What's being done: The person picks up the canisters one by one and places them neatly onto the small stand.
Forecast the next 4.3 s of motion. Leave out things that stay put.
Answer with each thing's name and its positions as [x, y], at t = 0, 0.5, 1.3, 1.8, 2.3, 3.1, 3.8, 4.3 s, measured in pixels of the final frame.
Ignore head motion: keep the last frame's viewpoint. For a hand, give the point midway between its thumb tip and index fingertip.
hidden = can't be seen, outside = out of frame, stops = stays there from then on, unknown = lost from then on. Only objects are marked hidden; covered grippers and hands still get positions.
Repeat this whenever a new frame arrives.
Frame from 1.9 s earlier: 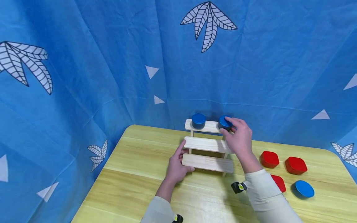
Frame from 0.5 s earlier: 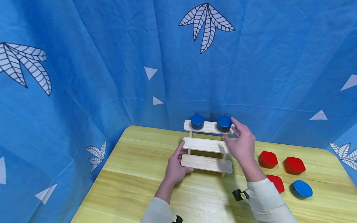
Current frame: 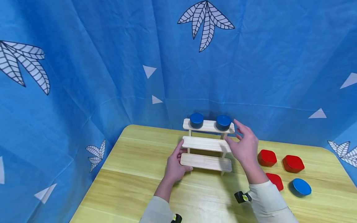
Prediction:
right hand: [230, 128] [232, 133] [235, 141] [239, 145] [246, 149] [258, 160] [265, 166] [263, 169]

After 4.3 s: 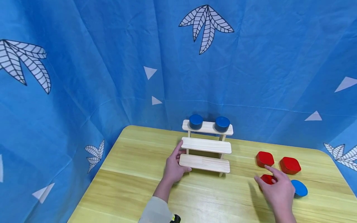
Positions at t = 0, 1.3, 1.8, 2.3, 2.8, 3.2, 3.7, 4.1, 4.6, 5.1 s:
square red canister: [268, 181] [268, 181] [266, 181] [260, 173] [254, 168] [251, 165] [245, 161] [237, 159] [231, 156] [224, 152]
right hand: [261, 170] [263, 178] [263, 177] [258, 170] [253, 165] [249, 162] [243, 159] [236, 156] [230, 155] [225, 152]

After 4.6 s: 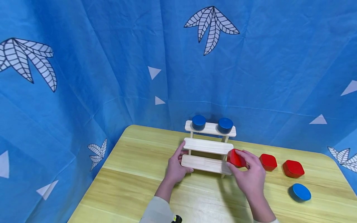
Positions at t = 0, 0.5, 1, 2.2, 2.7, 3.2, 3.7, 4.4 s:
square red canister: [237, 159] [231, 156] [227, 154] [214, 147] [209, 147] [206, 144] [201, 143] [198, 140]
right hand: [233, 156] [227, 153] [223, 152] [210, 146] [205, 145] [202, 143] [198, 141] [194, 139]

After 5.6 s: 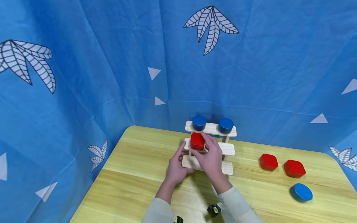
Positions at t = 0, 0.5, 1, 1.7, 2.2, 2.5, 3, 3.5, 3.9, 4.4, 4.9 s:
right hand: [197, 139] [203, 143] [210, 144] [222, 145] [229, 146] [233, 147] [239, 148] [241, 149] [244, 150] [252, 151] [258, 152]

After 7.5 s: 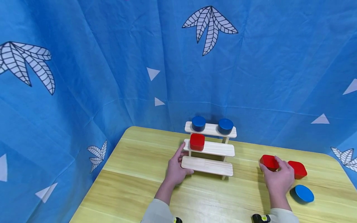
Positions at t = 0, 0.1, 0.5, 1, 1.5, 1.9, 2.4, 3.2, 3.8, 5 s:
square red canister: [269, 163] [269, 163] [269, 163] [269, 163] [268, 163] [267, 161] [265, 159] [256, 156] [250, 153] [240, 150]
right hand: [270, 160] [269, 160] [268, 160] [268, 160] [268, 159] [266, 158] [264, 156] [255, 153] [249, 151] [239, 148]

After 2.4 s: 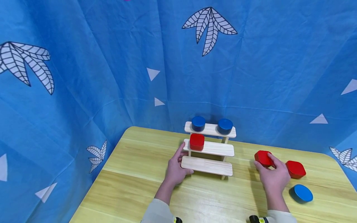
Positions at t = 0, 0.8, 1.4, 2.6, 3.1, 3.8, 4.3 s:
square red canister: [264, 159] [255, 156] [249, 153] [239, 150] [235, 148] [228, 147] [226, 147]
right hand: [263, 156] [254, 153] [249, 151] [238, 148] [234, 146] [227, 145] [223, 145]

